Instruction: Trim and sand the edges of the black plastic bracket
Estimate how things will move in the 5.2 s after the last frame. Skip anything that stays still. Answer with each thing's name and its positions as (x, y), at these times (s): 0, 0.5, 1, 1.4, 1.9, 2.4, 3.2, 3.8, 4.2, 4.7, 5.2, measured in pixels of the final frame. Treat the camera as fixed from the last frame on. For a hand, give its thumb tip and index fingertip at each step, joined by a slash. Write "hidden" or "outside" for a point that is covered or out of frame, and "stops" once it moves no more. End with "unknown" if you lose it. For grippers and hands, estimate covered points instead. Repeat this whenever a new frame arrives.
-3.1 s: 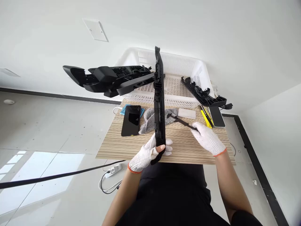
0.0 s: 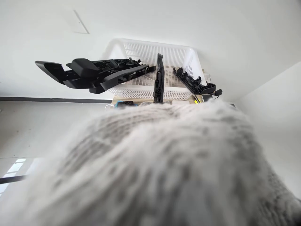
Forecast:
black caliper: hidden (179, 121) (179, 121) (177, 123) (172, 115) (170, 110) (169, 111) (169, 109) (169, 111) (169, 111) (170, 105)

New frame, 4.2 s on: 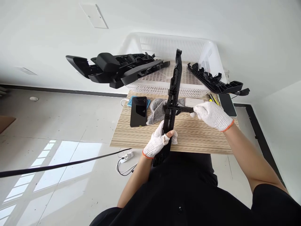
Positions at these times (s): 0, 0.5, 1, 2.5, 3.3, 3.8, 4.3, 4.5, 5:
long black plastic bracket: (171, 106) (171, 106) (170, 106) (171, 106) (166, 119) (164, 122) (162, 122) (161, 120) (162, 117)
black caliper: (183, 109) (182, 109) (184, 103) (187, 95) (189, 93) (188, 96) (196, 95) (199, 111) (198, 122)
left hand: (175, 129)/(172, 128) (175, 129)/(171, 128) (175, 129)/(171, 129) (175, 129)/(172, 129) (171, 141)/(166, 141) (168, 146)/(165, 144) (166, 144)/(163, 144) (165, 144)/(162, 143) (165, 141)/(164, 138)
right hand: (195, 107)/(198, 119) (191, 107)/(197, 117) (196, 104)/(199, 114) (201, 95)/(201, 100) (196, 90)/(197, 104) (197, 92)/(196, 101) (203, 101)/(202, 98) (204, 114)/(205, 114) (198, 113)/(199, 111)

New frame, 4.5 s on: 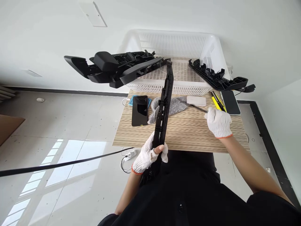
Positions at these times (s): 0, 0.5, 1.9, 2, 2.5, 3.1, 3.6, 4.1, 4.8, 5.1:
long black plastic bracket: (162, 119) (163, 116) (168, 91) (169, 88) (174, 81) (170, 82) (164, 77) (159, 74) stops
black caliper: (201, 109) (199, 122) stops
yellow and black utility knife: (217, 102) (217, 102) (214, 125) (213, 129) (188, 144) (202, 137) (217, 128) (189, 128) (196, 123) (193, 129)
left hand: (166, 143)/(164, 142) (166, 140)/(165, 137) (176, 112)/(172, 113) (179, 107)/(174, 109) (183, 104)/(180, 102) (178, 123)/(179, 106) (177, 122)/(170, 106) (173, 126)/(167, 110) (170, 118)/(171, 112) (167, 116)/(171, 111)
right hand: (207, 112)/(208, 112) (200, 111)/(201, 109) (205, 130)/(210, 126) (198, 135)/(203, 131) (173, 156)/(170, 146) (182, 143)/(182, 136) (193, 138)/(192, 128) (178, 133)/(176, 122) (191, 136)/(192, 123) (187, 143)/(185, 132)

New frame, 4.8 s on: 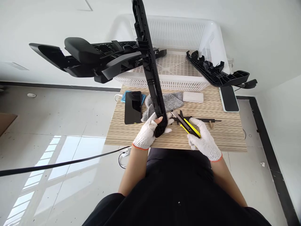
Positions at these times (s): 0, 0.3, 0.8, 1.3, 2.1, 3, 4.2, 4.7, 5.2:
yellow and black utility knife: (188, 126) (185, 135) (183, 132) (180, 137) (183, 132) (185, 128) (190, 129) (191, 128) (188, 123)
left hand: (165, 116)/(166, 109) (162, 113)/(166, 108) (158, 110)/(166, 108) (159, 110)/(165, 108) (159, 110)/(165, 109) (159, 110)/(166, 108) (166, 116)/(167, 109) (163, 114)/(169, 113) (159, 112)/(166, 109)
right hand: (186, 135)/(189, 120) (182, 142)/(181, 130) (179, 139)/(179, 130) (179, 139)/(181, 131) (182, 137)/(182, 128) (184, 137)/(182, 127) (188, 135)/(187, 125) (189, 133)/(189, 124) (188, 128)/(187, 120)

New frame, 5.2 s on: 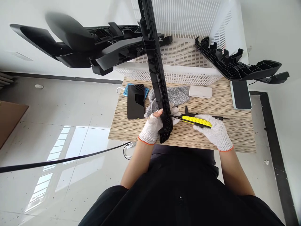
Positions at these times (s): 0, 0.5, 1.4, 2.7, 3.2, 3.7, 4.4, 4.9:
long black plastic bracket: (155, 66) (156, 70) (157, 74) (179, 71) (179, 72) (179, 75) stops
yellow and black utility knife: (194, 121) (195, 122) (195, 124) (206, 128) (201, 131) (202, 129) (206, 123) (202, 127)
left hand: (164, 108)/(170, 105) (166, 111)/(170, 105) (162, 113)/(176, 107) (178, 117)/(186, 113) (179, 117)/(185, 112) (178, 119)/(184, 113) stops
right hand: (193, 126)/(193, 117) (193, 127)/(193, 118) (193, 128)/(192, 119) (203, 135)/(201, 125) (202, 133)/(200, 123) (201, 134)/(199, 124) (201, 131)/(199, 120) (201, 130)/(200, 120)

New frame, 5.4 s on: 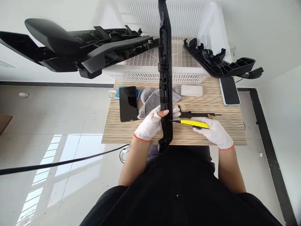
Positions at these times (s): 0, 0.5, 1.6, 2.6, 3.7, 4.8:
long black plastic bracket: (165, 78) (165, 79) (161, 90) (172, 98) (174, 103) (173, 103)
yellow and black utility knife: (192, 124) (192, 123) (192, 124) (201, 132) (204, 131) (203, 129)
left hand: (171, 109)/(174, 105) (178, 104)/(175, 99) (165, 106)/(172, 105) (179, 116)/(178, 111) (184, 118)/(181, 110) (180, 105)/(178, 103)
right hand: (192, 128)/(189, 119) (192, 128)/(189, 120) (192, 128)/(188, 120) (202, 139)/(198, 127) (203, 133)/(200, 127) (202, 133)/(200, 126)

